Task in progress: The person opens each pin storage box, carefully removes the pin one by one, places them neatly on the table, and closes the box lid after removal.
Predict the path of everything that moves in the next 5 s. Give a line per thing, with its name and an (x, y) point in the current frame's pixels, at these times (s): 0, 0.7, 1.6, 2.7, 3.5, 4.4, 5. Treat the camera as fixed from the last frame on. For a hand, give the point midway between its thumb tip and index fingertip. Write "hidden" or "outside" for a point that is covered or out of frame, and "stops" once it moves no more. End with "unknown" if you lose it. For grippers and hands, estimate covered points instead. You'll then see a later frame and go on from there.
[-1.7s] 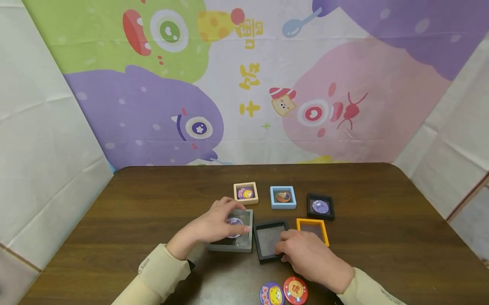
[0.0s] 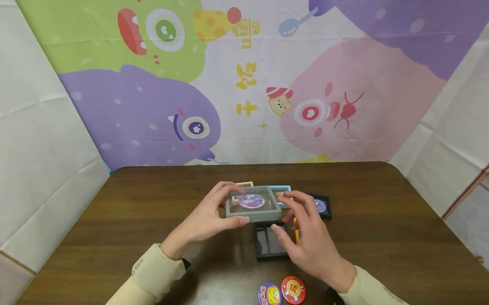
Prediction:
large gray pin box: (253, 204) (268, 211) (273, 212) (274, 212) (256, 220) (265, 239) (257, 232)
large glittery purple pin: (251, 201) (266, 208) (270, 209) (272, 209) (255, 217) (267, 236) (279, 242)
left hand: (243, 203) (255, 213) (259, 215) (259, 219) (241, 193) (255, 207) (249, 199)
right hand: (273, 210) (274, 216) (277, 209) (280, 205) (267, 214) (258, 239) (267, 238)

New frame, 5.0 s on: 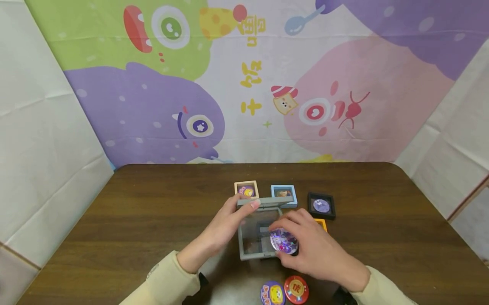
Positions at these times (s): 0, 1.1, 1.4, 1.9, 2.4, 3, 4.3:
large gray pin box: (261, 231) (255, 221) (255, 222) (257, 224) (261, 226) (272, 223) (273, 229)
large glittery purple pin: (283, 241) (323, 286) stops
left hand: (253, 198) (245, 192) (245, 193) (247, 194) (249, 198) (258, 211) (262, 224)
right hand: (271, 238) (306, 281) (305, 284) (309, 279) (288, 246) (289, 223) (290, 230)

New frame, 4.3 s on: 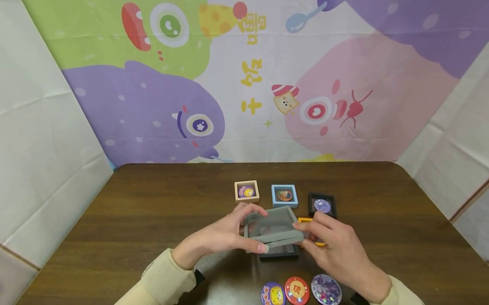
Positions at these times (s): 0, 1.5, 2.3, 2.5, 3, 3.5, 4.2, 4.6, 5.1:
large gray pin box: (274, 230) (256, 226) (234, 239) stops
left hand: (262, 224) (248, 231) (229, 241) (229, 239) stops
right hand: (291, 231) (289, 249) (303, 248) (304, 242) (306, 210) (300, 211) (307, 209) (304, 206) (311, 208)

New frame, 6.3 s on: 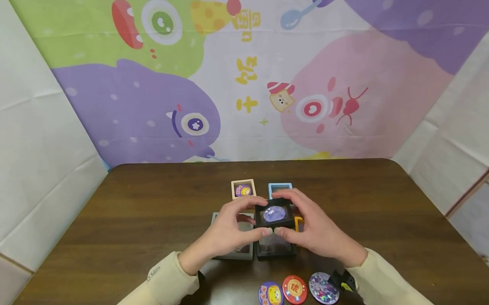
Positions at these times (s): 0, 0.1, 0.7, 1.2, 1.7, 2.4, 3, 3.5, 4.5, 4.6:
small black pin box: (274, 214) (274, 214) (274, 216) (270, 220) (262, 221) (268, 226) (267, 229) (259, 217) stops
small lavender-blue pin: (274, 213) (274, 213) (274, 216) (270, 221) (263, 223) (269, 228) (274, 235) (279, 271) (274, 270) (274, 270)
left hand: (265, 213) (264, 212) (264, 217) (258, 209) (249, 199) (254, 208) (255, 211) (246, 202) stops
right hand: (269, 209) (269, 208) (271, 209) (270, 210) (267, 211) (265, 232) (268, 235) (274, 268) (268, 273) (268, 273)

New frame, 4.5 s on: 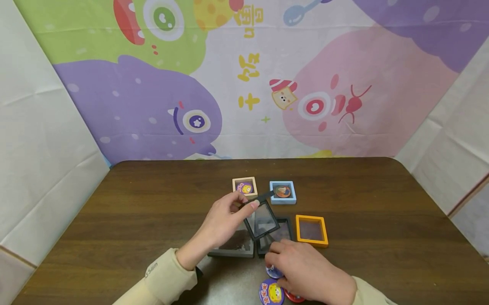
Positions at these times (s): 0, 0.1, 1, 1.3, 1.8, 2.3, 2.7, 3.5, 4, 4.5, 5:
small black pin box: (261, 219) (261, 219) (270, 229) (271, 226) (271, 221) (271, 223) (269, 223) (303, 200) (314, 200) stops
left hand: (249, 202) (249, 202) (256, 208) (256, 209) (258, 218) (260, 222) (262, 221) (257, 209) stops
right hand: (268, 271) (268, 271) (271, 226) (270, 222) (270, 223) (273, 226) (277, 236) (304, 204) (316, 207) (312, 202) (287, 206)

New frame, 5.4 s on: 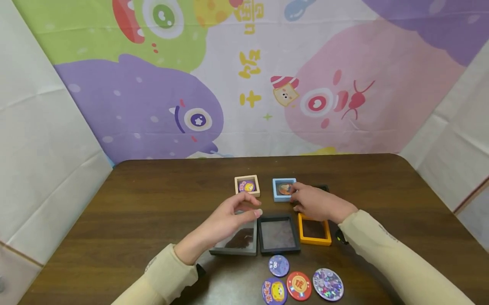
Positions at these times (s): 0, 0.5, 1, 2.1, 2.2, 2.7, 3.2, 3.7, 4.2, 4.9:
light blue pin box: (286, 190) (273, 205) (269, 214) (272, 213) (272, 214) (272, 215) (271, 216) (271, 220) (264, 223) (270, 229)
small orange and teal pin: (286, 189) (275, 204) (270, 214) (272, 212) (272, 213) (272, 214) (271, 216) (272, 219) (265, 225) (271, 231)
left hand: (257, 206) (257, 204) (263, 215) (263, 212) (263, 213) (264, 215) (264, 217) (261, 208) (251, 197) (254, 208)
right hand: (287, 204) (279, 223) (276, 234) (272, 209) (272, 208) (273, 208) (273, 209) (271, 210) (268, 215) (266, 230)

